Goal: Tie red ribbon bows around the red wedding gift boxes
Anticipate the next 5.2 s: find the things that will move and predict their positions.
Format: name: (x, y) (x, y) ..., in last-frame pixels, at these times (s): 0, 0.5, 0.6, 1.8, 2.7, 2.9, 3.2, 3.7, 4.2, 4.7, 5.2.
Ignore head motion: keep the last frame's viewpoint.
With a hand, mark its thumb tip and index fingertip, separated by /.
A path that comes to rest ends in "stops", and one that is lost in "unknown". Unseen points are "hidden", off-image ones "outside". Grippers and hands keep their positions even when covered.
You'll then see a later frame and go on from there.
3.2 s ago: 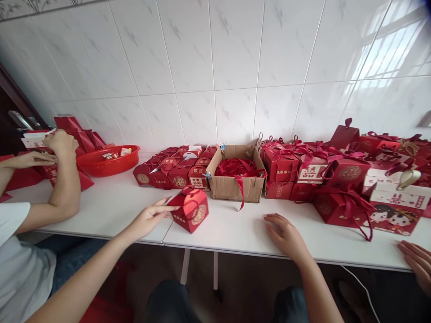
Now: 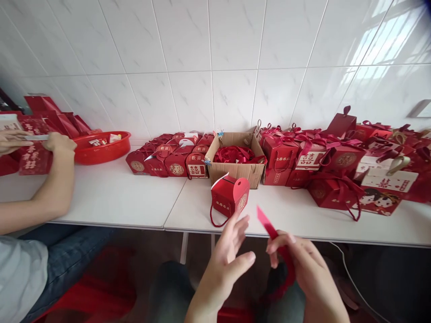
red gift box with gold round emblem and cord handle: (230, 196) (230, 196) (230, 196) (237, 201) (236, 208) (238, 208) (240, 209) (238, 209) (234, 212) (235, 211) (237, 210)
red satin ribbon: (283, 251) (240, 258) (241, 258) (254, 219) (252, 216) (257, 220) (249, 196) (270, 248) (245, 212) (248, 207) (245, 196)
left hand: (254, 255)/(243, 211) (239, 235)/(259, 232) (230, 230)/(249, 229) (234, 199)/(237, 199) (236, 208)/(241, 209) (236, 207)/(241, 205) (235, 204)/(240, 203) (224, 198)/(229, 190) (220, 199)/(218, 186) (213, 187)/(216, 187) (208, 191)/(206, 199)
right hand: (287, 235)/(269, 255) (245, 267)/(247, 274) (247, 267)/(248, 273) (256, 197)/(248, 204) (245, 193)/(245, 203) (243, 193)/(242, 198) (273, 173)/(268, 176) (333, 141)/(312, 147) (229, 188)/(233, 194) (225, 187)/(228, 192) (251, 183)/(253, 190)

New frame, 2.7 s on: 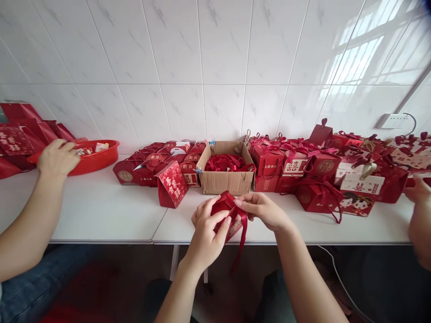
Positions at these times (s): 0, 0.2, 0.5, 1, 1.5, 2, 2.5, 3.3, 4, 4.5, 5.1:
red satin ribbon: (243, 224) (248, 229) (239, 205) (259, 259) (237, 222) (239, 216) (237, 205) (227, 198) stops
left hand: (227, 217)/(232, 217) (227, 215)/(232, 213) (227, 213)/(231, 211) (216, 207)/(221, 198) (211, 208)/(210, 196) (205, 196)/(207, 196) (200, 201)/(197, 209) (165, 217)/(164, 222) (157, 212)/(152, 221) (163, 143)/(164, 142) (188, 126)/(186, 135)
right hand: (235, 201)/(236, 211) (233, 202)/(233, 206) (259, 182)/(254, 184) (306, 154)/(290, 158) (220, 197)/(224, 202) (217, 196)/(220, 201) (241, 191)/(244, 198) (260, 211)/(264, 216) (278, 200)/(281, 205) (280, 154)/(279, 152) (279, 143)/(278, 139)

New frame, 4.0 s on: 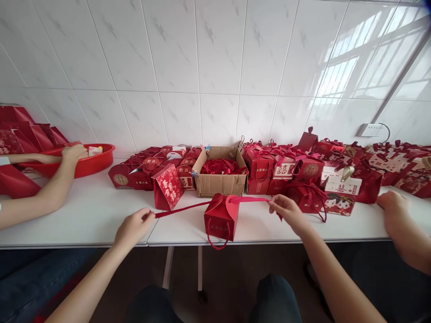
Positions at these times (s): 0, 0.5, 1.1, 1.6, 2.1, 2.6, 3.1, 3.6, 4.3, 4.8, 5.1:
red satin ribbon: (224, 200) (223, 195) (222, 195) (223, 190) (215, 174) (219, 171) (220, 193) (222, 193) (225, 192) (227, 178) (229, 171)
left hand: (153, 214)/(148, 223) (163, 147)/(163, 146) (186, 132)/(184, 140) (219, 122)/(215, 127) (208, 134)/(214, 136) (220, 137)/(218, 139) (207, 136)/(198, 129) (212, 127)/(206, 128) (218, 126)/(211, 128) (239, 129)/(231, 128) (237, 128)/(231, 127)
right hand: (268, 200)/(271, 205) (268, 157)/(267, 155) (266, 147)/(266, 144) (232, 134)/(235, 139) (218, 142)/(222, 147) (221, 139)/(226, 143) (247, 146)/(251, 151) (240, 135)/(244, 140) (237, 131)/(243, 137) (232, 134)/(233, 136) (231, 136)/(227, 136)

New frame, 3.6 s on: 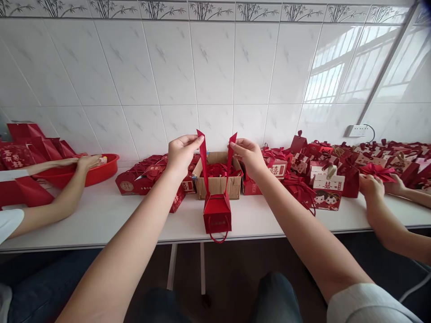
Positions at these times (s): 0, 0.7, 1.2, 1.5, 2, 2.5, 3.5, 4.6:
red gift box with gold round emblem and cord handle: (218, 214) (223, 213) (223, 212) (224, 212) (221, 213) (222, 214) (222, 214) (228, 214)
red satin ribbon: (217, 191) (219, 190) (221, 179) (223, 173) (223, 173) (225, 177) (226, 178) (230, 201)
left hand: (207, 138)/(202, 138) (211, 137)/(206, 138) (228, 139)/(222, 138) (227, 138)/(223, 137) (221, 139)/(219, 141) (221, 157)/(221, 162) (223, 165)/(223, 161) (182, 190)/(186, 189)
right hand: (229, 143)/(233, 147) (227, 140)/(232, 145) (224, 143)/(224, 144) (222, 145)/(219, 145) (223, 138)/(222, 140) (223, 145)/(224, 146) (230, 161)/(222, 168) (292, 217)/(292, 220)

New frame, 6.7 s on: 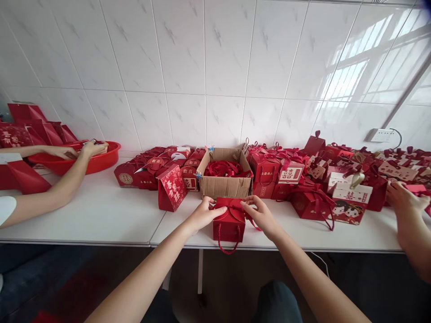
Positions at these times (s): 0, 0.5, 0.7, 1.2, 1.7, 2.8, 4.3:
red satin ribbon: (229, 208) (229, 207) (230, 207) (230, 209) (236, 197) (229, 203) (231, 200)
left hand: (227, 207)/(218, 203) (223, 201)/(219, 211) (224, 205)/(215, 210) (222, 205)/(212, 205) (230, 189)/(229, 190) (221, 203)/(220, 208) (232, 200)/(228, 202)
right hand: (241, 202)/(243, 204) (239, 202)/(250, 214) (241, 203)/(253, 214) (248, 200)/(257, 216) (245, 196)/(239, 191) (233, 202)/(231, 204) (232, 201)/(230, 211)

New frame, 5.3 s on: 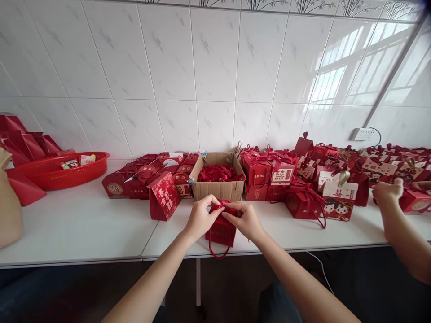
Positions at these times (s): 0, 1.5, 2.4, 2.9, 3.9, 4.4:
red gift box with gold round emblem and cord handle: (222, 227) (224, 231) (223, 235) stops
red satin ribbon: (222, 207) (224, 207) (225, 215) (225, 218) (220, 222) (222, 222)
left hand: (222, 207)/(219, 209) (221, 207)/(223, 197) (221, 213)/(224, 215) (221, 214)/(224, 213) (223, 215)/(218, 216) (222, 216)/(220, 214)
right hand: (222, 213)/(220, 206) (223, 210)/(223, 218) (231, 215)/(230, 211) (225, 211)/(226, 208) (234, 219)/(220, 228) (234, 221)/(221, 228)

